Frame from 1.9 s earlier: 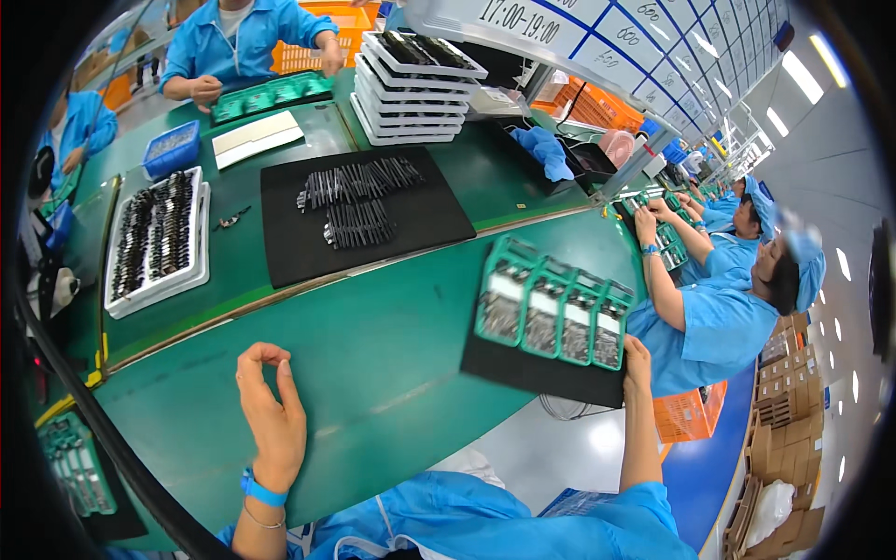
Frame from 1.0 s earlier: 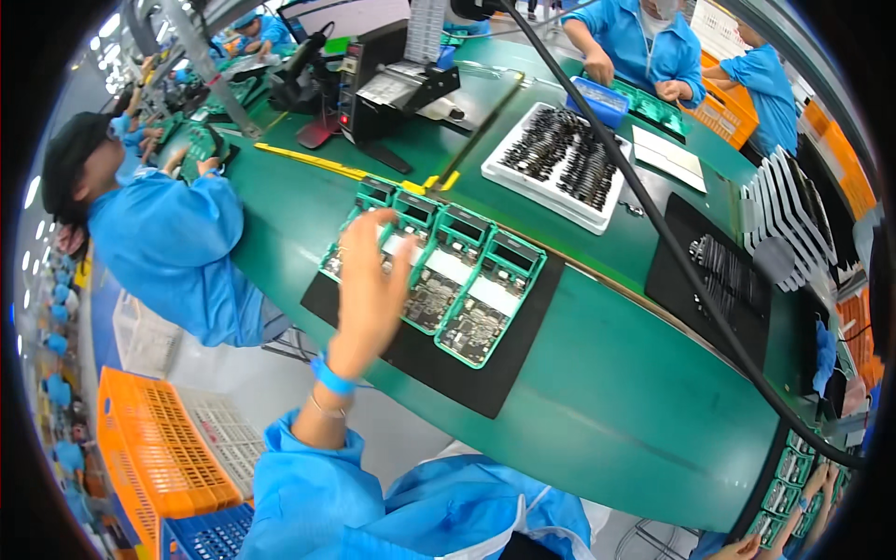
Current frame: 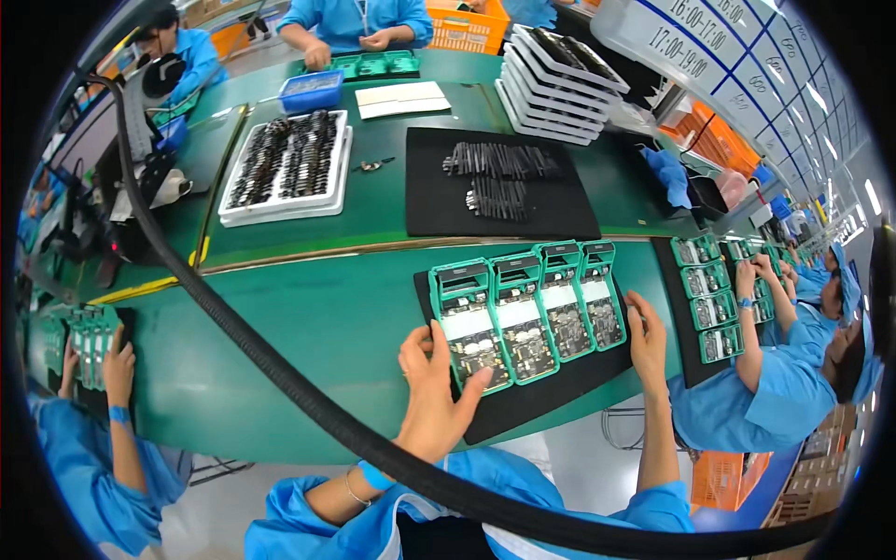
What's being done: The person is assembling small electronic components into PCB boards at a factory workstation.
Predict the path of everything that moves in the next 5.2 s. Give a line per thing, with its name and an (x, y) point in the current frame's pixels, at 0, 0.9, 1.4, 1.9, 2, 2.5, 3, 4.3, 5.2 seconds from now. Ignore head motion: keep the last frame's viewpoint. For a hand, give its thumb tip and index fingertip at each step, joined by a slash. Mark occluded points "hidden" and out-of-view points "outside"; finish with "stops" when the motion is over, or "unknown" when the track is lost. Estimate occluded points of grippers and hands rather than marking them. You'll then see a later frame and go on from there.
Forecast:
small black flex cable: hidden hidden hidden hidden hidden (527, 209) (530, 297) hidden hidden
small black flex cable: hidden hidden hidden hidden hidden hidden hidden (523, 208) (554, 311)
left hand: (483, 375)/(441, 320) (489, 280)/(481, 258) (481, 277)/(475, 260) (482, 275)/(476, 255) (485, 275)/(479, 256) (480, 281)/(478, 261) (478, 281)/(476, 263) (474, 286)/(471, 266) (502, 272)/(505, 260)
right hand: (632, 308)/(631, 290) (542, 209)/(541, 205) (477, 357)/(473, 346) (467, 361)/(466, 352) (469, 359)/(468, 350) (528, 200)/(538, 204) (541, 294)/(542, 285) (522, 198)/(524, 205) (562, 321)/(560, 310)

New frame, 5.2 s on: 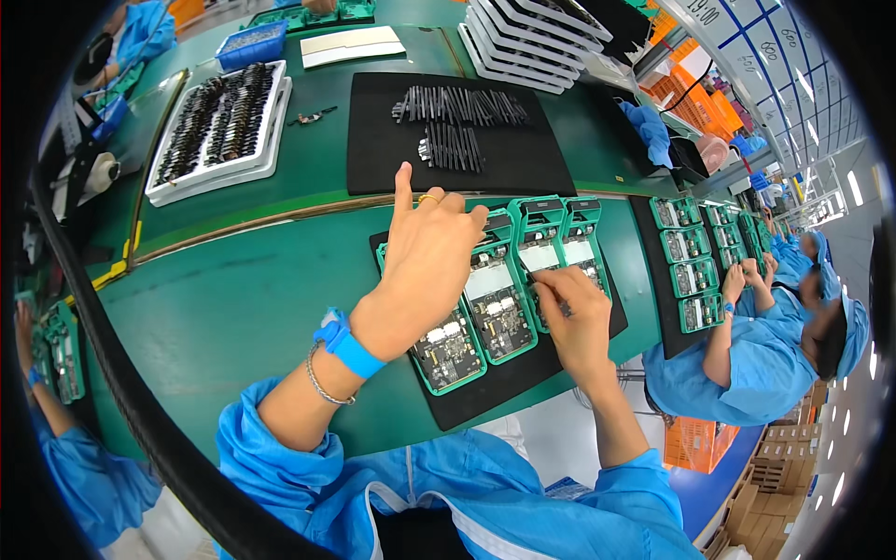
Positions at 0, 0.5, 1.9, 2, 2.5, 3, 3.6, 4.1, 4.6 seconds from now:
black mat with four green PCB housings: (497, 301) (492, 293) (534, 290) (536, 292) (530, 288) (519, 287) (504, 297) (578, 305) (666, 285)
left hand: (470, 232)/(473, 218) (471, 232)/(474, 216) (512, 216)/(520, 203) (510, 218)/(518, 202) (512, 218)/(519, 203) (514, 219)/(519, 206) (416, 298)/(396, 247) (461, 280)/(444, 245) (432, 307)/(420, 260)
right hand: (541, 288)/(540, 275) (537, 283)/(538, 278) (581, 276)/(581, 265) (581, 276)/(581, 267) (575, 279)/(574, 271) (573, 279)/(574, 278) (610, 238)/(607, 239) (643, 301)/(634, 305) (682, 342)/(673, 344)

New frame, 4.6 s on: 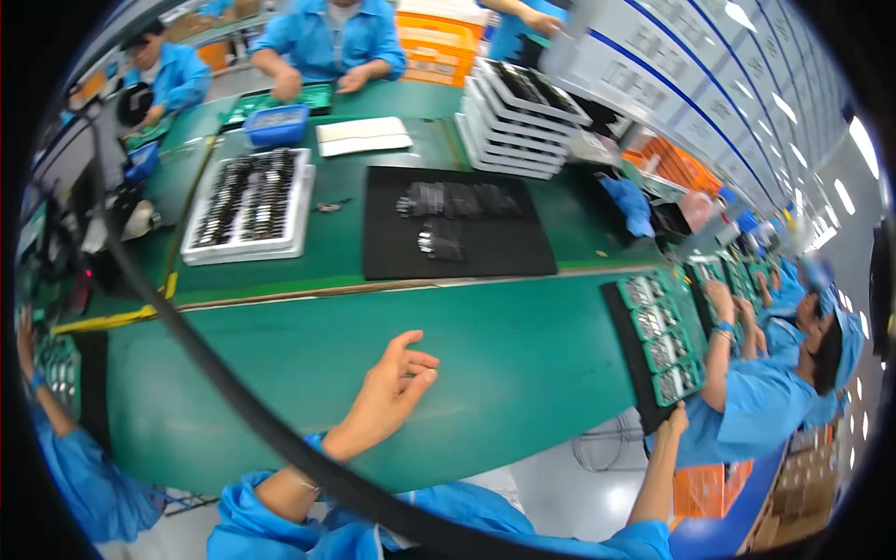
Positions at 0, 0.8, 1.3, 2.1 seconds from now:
small black flex cable with silver connector: (332, 206) (332, 206) (329, 210) (496, 324)
left hand: (430, 376)/(420, 336) (419, 364)/(411, 331) (416, 359)/(412, 332) (276, 394)/(259, 371)
right hand: (676, 394)/(668, 398) (451, 270)/(446, 263) (333, 214)/(334, 208) (502, 326)/(498, 320)

